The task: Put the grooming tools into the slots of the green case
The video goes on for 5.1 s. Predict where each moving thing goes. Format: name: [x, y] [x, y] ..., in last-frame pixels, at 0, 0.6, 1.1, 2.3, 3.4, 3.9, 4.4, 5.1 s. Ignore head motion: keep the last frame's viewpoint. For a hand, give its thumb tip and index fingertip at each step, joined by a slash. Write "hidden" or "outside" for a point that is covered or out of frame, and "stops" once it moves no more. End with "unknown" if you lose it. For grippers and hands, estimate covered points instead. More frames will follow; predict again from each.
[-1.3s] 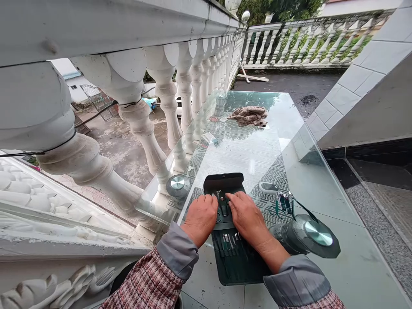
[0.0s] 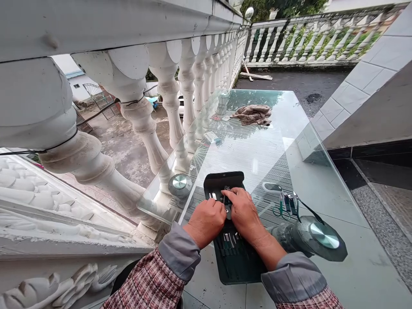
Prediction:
green-handled nail clipper: [227, 200] [262, 195] hidden [279, 198] stops
small green scissors: [216, 213] [216, 213] [216, 213] [217, 215] [222, 221] [276, 208] [268, 204] [271, 204]
left hand: [220, 213]/[220, 213] [204, 201]/[208, 201] [209, 213]/[206, 210] [210, 217]/[210, 217] [220, 217]/[212, 222] [218, 215]/[213, 221] [218, 216]/[214, 221] [218, 215]/[216, 212]
right hand: [234, 201]/[222, 192] [268, 198]/[255, 190] [261, 197]/[254, 191] [222, 222]/[221, 226] [232, 229]/[227, 228] [276, 216]/[273, 211] [271, 211]/[267, 205] [249, 222]/[237, 212]

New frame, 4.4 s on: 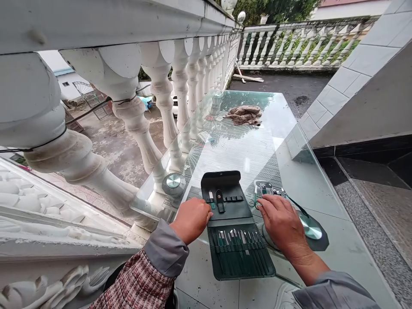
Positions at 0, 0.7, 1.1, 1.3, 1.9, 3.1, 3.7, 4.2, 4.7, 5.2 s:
flat steel-tipped green tool: [212, 200] [212, 200] [211, 195] [211, 195] [210, 197] [210, 190] [208, 184] [232, 197] [257, 201] [256, 195]
left hand: [211, 214]/[207, 218] [211, 212]/[209, 210] [212, 208]/[210, 206] [210, 200]/[209, 199] [203, 194]/[203, 196] [212, 192]/[208, 186] [209, 186]/[207, 182] [228, 192]/[223, 186] [230, 201]/[224, 189] [233, 212]/[232, 198]
right hand: [260, 206]/[257, 201] [240, 218]/[229, 209] [231, 222]/[223, 214] [231, 222]/[223, 213] [232, 223]/[223, 213] [230, 223]/[222, 213] [230, 223]/[222, 213] [237, 223]/[233, 205] [258, 207]/[251, 204] [255, 201]/[252, 201]

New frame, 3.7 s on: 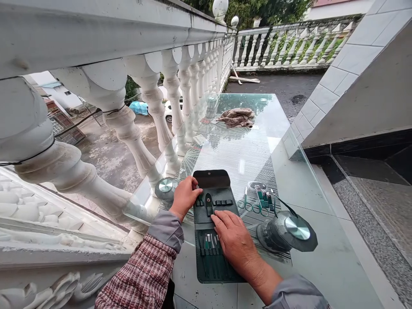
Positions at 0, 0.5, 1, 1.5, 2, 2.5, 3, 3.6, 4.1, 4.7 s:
small green scissors: [247, 203] [247, 203] [247, 203] hidden hidden hidden [273, 203] [278, 208] stops
flat steel-tipped green tool: [197, 188] [213, 201] [238, 204] [243, 198] [247, 191] hidden hidden hidden hidden hidden
left hand: [200, 190]/[198, 186] [213, 196]/[209, 190] [215, 204]/[211, 193] [218, 215]/[219, 202] [218, 216]/[219, 204] [218, 217]/[220, 206] [219, 218]/[220, 208] [220, 218]/[222, 209] [220, 218]/[222, 208] [210, 209]/[213, 203]
right hand: [218, 227]/[211, 217] [222, 226]/[217, 208] [242, 210]/[236, 207] [242, 204]/[241, 203] [247, 209]/[239, 200] [263, 207]/[255, 199] [276, 203]/[271, 198] [298, 206]/[290, 192] [296, 209]/[293, 198] [280, 210]/[278, 210]

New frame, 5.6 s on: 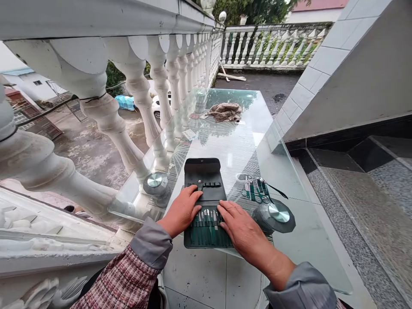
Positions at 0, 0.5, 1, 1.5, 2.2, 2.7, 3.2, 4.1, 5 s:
green manicure case: [205, 203] [210, 195] stops
thin green-handled pick: hidden hidden hidden hidden [229, 212] [229, 212] [229, 209] [229, 212] [227, 230]
left hand: [199, 206]/[202, 194] [213, 223]/[209, 194] [221, 246]/[218, 204] [220, 249]/[217, 201] [217, 250]/[214, 203] [221, 245]/[215, 201] [221, 245]/[214, 200] unknown
right hand: [224, 219]/[216, 207] [255, 200]/[255, 186] [261, 191]/[268, 178] [273, 194]/[280, 196] [235, 221]/[230, 223] [221, 247]/[215, 228] [224, 247]/[218, 228] [227, 246]/[223, 228] [239, 263]/[225, 252]

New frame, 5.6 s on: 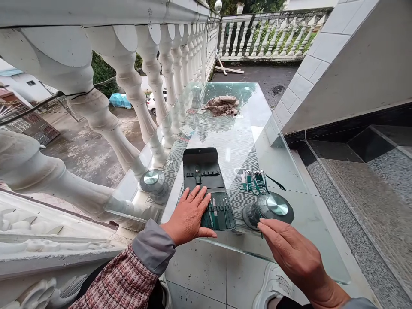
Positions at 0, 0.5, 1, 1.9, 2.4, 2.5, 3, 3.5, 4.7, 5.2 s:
thin green-handled pick: [259, 221] [268, 234] [277, 223] [273, 226] stops
slim green-handled manicure tool: hidden hidden hidden [227, 205] [227, 205] [227, 205] [228, 211] [226, 205] [258, 207] [262, 213]
right hand: [272, 235]/[257, 226] [278, 246]/[264, 238] [289, 229]/[273, 223] [228, 219]/[228, 223] [228, 220]/[231, 212] [228, 215]/[231, 210] [228, 196]/[228, 200] [225, 194]/[226, 189] [258, 193]/[255, 191] [236, 197]/[240, 203]

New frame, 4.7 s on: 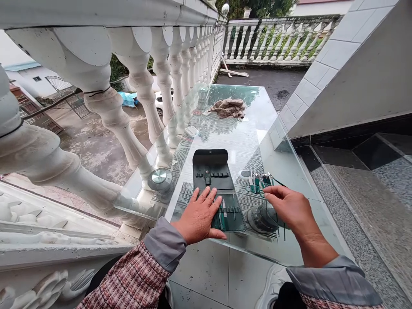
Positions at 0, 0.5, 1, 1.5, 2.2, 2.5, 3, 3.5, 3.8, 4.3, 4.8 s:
slim green-handled manicure tool: [267, 209] [272, 215] [278, 222] stops
slim green-handled manicure tool: [233, 208] [233, 208] [229, 209] [258, 207] [276, 222] stops
right hand: [267, 195]/[263, 193] [245, 198]/[248, 204] [234, 195]/[234, 202] [260, 193]/[264, 203] [227, 224]/[231, 220] [225, 217]/[231, 218] [223, 216]/[230, 217] [224, 215]/[229, 217] [220, 223]/[228, 216] [220, 220]/[227, 214] [222, 217]/[227, 214]

